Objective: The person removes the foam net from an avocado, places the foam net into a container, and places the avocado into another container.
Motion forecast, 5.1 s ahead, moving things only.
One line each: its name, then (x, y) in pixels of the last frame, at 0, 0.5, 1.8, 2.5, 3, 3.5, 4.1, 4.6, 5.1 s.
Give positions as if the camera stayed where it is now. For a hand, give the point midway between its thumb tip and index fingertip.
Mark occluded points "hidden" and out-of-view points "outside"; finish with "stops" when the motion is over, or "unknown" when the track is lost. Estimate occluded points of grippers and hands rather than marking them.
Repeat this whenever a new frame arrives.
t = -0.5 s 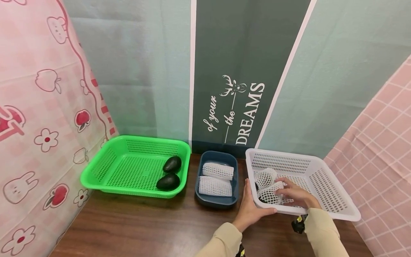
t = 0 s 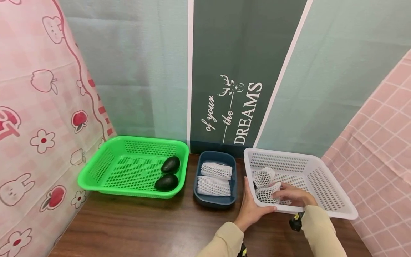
dark green avocado: (265, 195) hidden (265, 194) (265, 191) (267, 187) (267, 183) (272, 179) (274, 175) (268, 173)
white foam net: (268, 193) hidden (268, 193) (269, 190) (271, 187) (272, 183) (276, 179) (278, 176) (272, 174)
left hand: (265, 193) (266, 193) (266, 193) (265, 191) (261, 184) (255, 179) (245, 176) (243, 172) (242, 174)

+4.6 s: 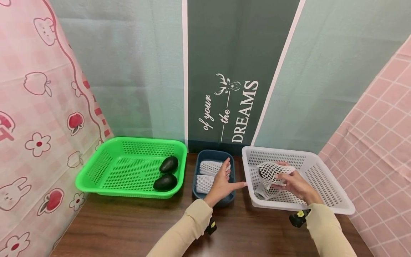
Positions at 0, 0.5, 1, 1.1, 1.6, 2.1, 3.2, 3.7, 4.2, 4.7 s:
dark green avocado: (271, 173) (265, 171) (260, 171) (259, 171) (256, 171) (257, 175) (250, 178) (243, 179) (239, 180) (235, 180)
white foam net: (275, 173) (270, 172) (264, 171) (263, 171) (261, 171) (261, 175) (254, 178) (246, 179) (242, 180) (238, 180)
left hand: (241, 171) (240, 172) (243, 174) (244, 174) (252, 173) (257, 173) (251, 172) (245, 174) (240, 173) (236, 174)
right hand: (281, 172) (276, 170) (271, 170) (270, 170) (267, 171) (268, 173) (260, 179) (252, 181) (252, 176) (248, 180)

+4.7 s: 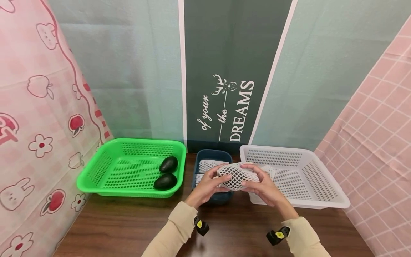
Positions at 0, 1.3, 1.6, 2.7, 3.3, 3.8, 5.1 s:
dark green avocado: (233, 177) (221, 177) (220, 178) (212, 194) (208, 204) (207, 210) (205, 219)
white foam net: (236, 177) (225, 176) (223, 178) (215, 193) (213, 203) (211, 209) (208, 218)
left hand: (234, 171) (222, 171) (219, 172) (211, 189) (208, 201) (207, 207) (204, 217)
right hand: (246, 176) (240, 177) (238, 179) (229, 195) (226, 204) (225, 211) (222, 220)

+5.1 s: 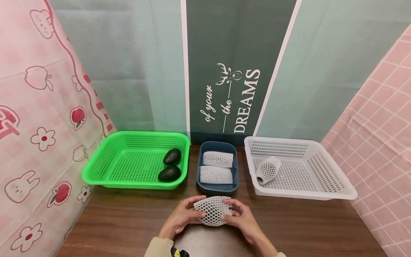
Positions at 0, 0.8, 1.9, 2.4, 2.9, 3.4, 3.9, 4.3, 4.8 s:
dark green avocado: (209, 211) (210, 211) (210, 209) (202, 207) (190, 205) (179, 204) (167, 196) (158, 181) (151, 165)
white foam net: (213, 211) (214, 211) (217, 210) (222, 209) (231, 208) (236, 208) (229, 206) (225, 191) (220, 175)
left hand: (209, 209) (198, 210) (209, 208) (204, 208) (192, 205) (179, 205) (168, 195) (159, 182) (153, 165)
right hand: (227, 212) (228, 213) (229, 212) (236, 211) (246, 209) (251, 208) (245, 204) (240, 189) (237, 174)

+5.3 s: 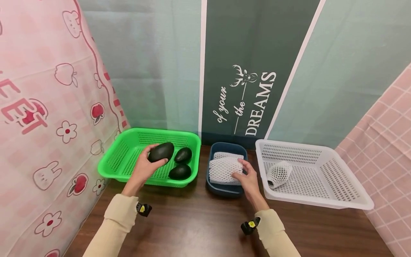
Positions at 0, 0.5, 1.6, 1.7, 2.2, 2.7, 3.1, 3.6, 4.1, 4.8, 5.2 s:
dark green avocado: (161, 152) (161, 136) (164, 156) (165, 156) (169, 158) stops
left hand: (166, 153) (165, 137) (167, 156) (168, 157) (173, 157) (172, 154) (171, 153) (170, 150) (175, 139) (195, 137) (203, 138)
right hand: (240, 168) (238, 171) (230, 178) (230, 178) (229, 180) (229, 180) (229, 179) (234, 170) (240, 164) (265, 153) (273, 154)

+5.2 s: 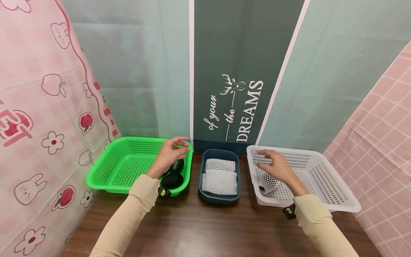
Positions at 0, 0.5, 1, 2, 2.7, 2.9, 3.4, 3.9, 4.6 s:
left hand: (194, 145) (208, 155) (218, 166) (247, 188) (259, 193) (260, 193) (266, 191) (269, 189) (271, 189)
right hand: (263, 159) (269, 159) (274, 159) (281, 162) (282, 168) (281, 169) (281, 171) (278, 173) (277, 180)

